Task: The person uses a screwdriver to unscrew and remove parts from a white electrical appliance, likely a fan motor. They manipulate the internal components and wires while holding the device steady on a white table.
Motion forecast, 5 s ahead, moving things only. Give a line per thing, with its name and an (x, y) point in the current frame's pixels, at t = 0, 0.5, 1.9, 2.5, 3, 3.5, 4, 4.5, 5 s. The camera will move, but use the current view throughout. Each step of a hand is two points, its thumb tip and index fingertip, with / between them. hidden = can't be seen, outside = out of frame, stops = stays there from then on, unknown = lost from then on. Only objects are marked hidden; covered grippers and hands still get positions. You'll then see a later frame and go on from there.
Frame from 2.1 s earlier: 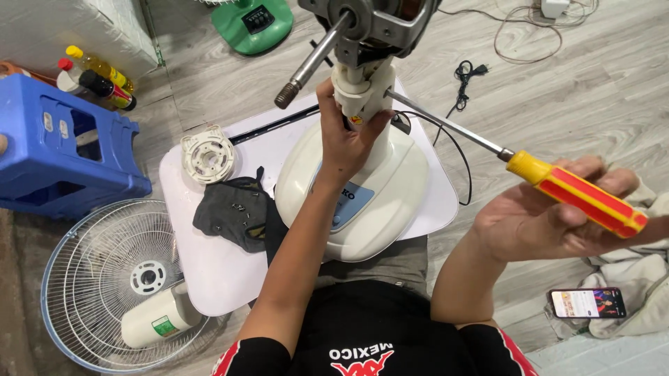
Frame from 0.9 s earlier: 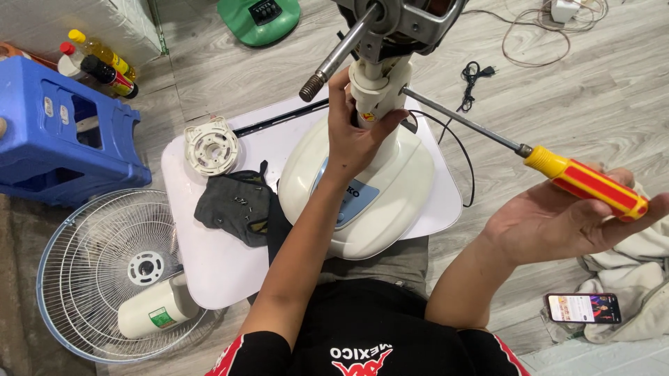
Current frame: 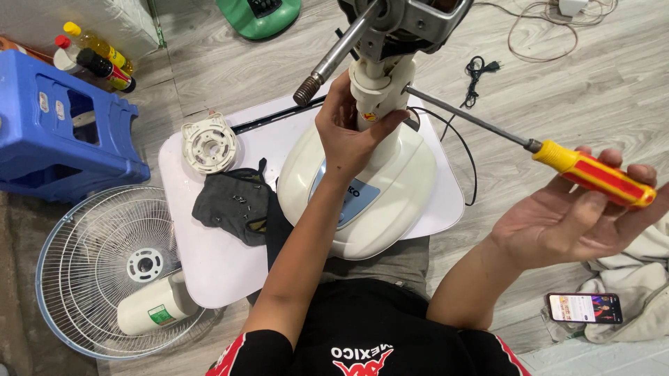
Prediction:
red and yellow screwdriver: (553, 156) (552, 160) (548, 165) (545, 163) (545, 166) (546, 169) (544, 166) stops
left hand: (404, 118)/(370, 71) (404, 120)/(370, 70) (403, 120)/(370, 72) (404, 118)/(369, 71) (403, 118)/(368, 71) (386, 122)/(368, 74) (356, 82)/(348, 58) (356, 78)/(359, 38) (362, 69)/(356, 64)
right hand: (596, 187)/outside (589, 200)/outside (616, 214)/outside (606, 209)/outside (590, 210)/outside (593, 212)/outside (594, 210)/(664, 196) (587, 210)/(657, 193) (587, 207)/(653, 190)

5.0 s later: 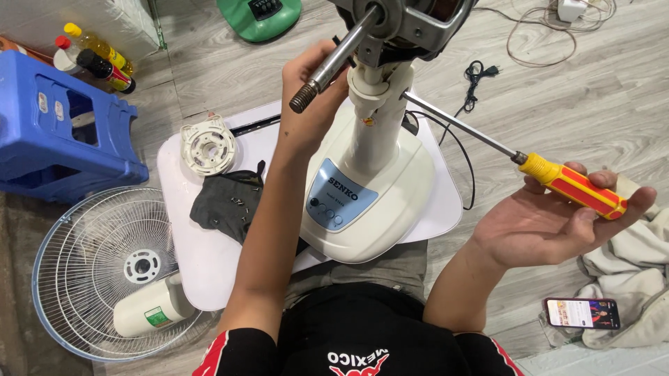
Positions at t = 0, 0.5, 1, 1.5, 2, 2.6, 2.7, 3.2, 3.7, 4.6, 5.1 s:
left hand: (361, 71)/(356, 66) (356, 78)/(355, 62) (364, 63)/(371, 53) (353, 72)/(372, 58) (351, 83)/(356, 67) (362, 80)/(368, 64) (363, 79)/(364, 75) (360, 59)/(365, 39) (359, 90)/(361, 72) (360, 98)/(354, 64) (356, 98)/(356, 66)

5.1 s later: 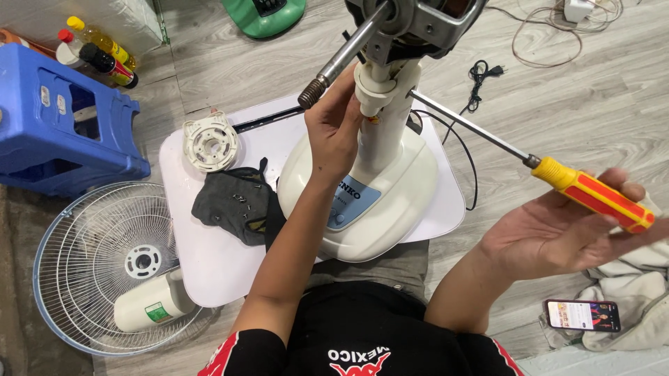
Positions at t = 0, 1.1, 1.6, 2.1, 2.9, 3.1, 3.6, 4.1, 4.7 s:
red and yellow screwdriver: (552, 172) (542, 172) (541, 172) stops
left hand: (363, 100)/(363, 68) (364, 68)/(374, 66) (370, 73)/(374, 65) (364, 85)/(365, 63) (367, 96)/(372, 65) (368, 94)/(372, 65) (363, 95)/(359, 65) (369, 97)/(375, 65) (364, 78)/(365, 57)
right hand: (597, 227)/(665, 210) (590, 221)/(663, 205) (588, 219)/(662, 203) (590, 218)/(648, 198) (586, 216)/(649, 198) (587, 216)/(651, 198) (588, 211)/(652, 195) (586, 211)/(653, 193) (600, 218)/(657, 202)

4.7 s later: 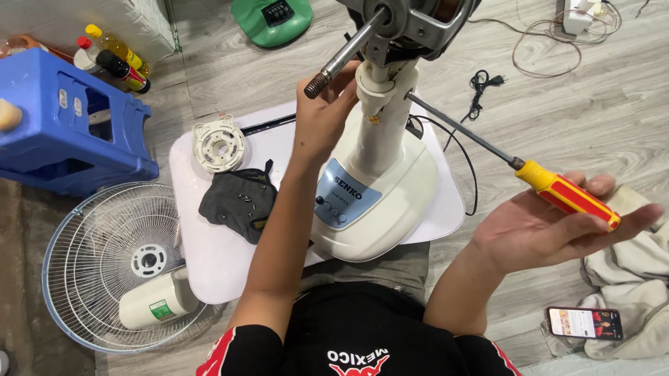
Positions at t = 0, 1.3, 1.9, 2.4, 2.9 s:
red and yellow screwdriver: (533, 174) (532, 174) (549, 166) (518, 134) (495, 149)
left hand: (365, 84)/(366, 65) (359, 73)/(378, 81) (219, 81)/(227, 69) (211, 172)/(215, 165) (196, 187)/(199, 179)
right hand: (596, 219)/(651, 204) (575, 201)/(650, 210) (605, 195)/(652, 189) (517, 160)/(502, 145) (485, 155)/(483, 152)

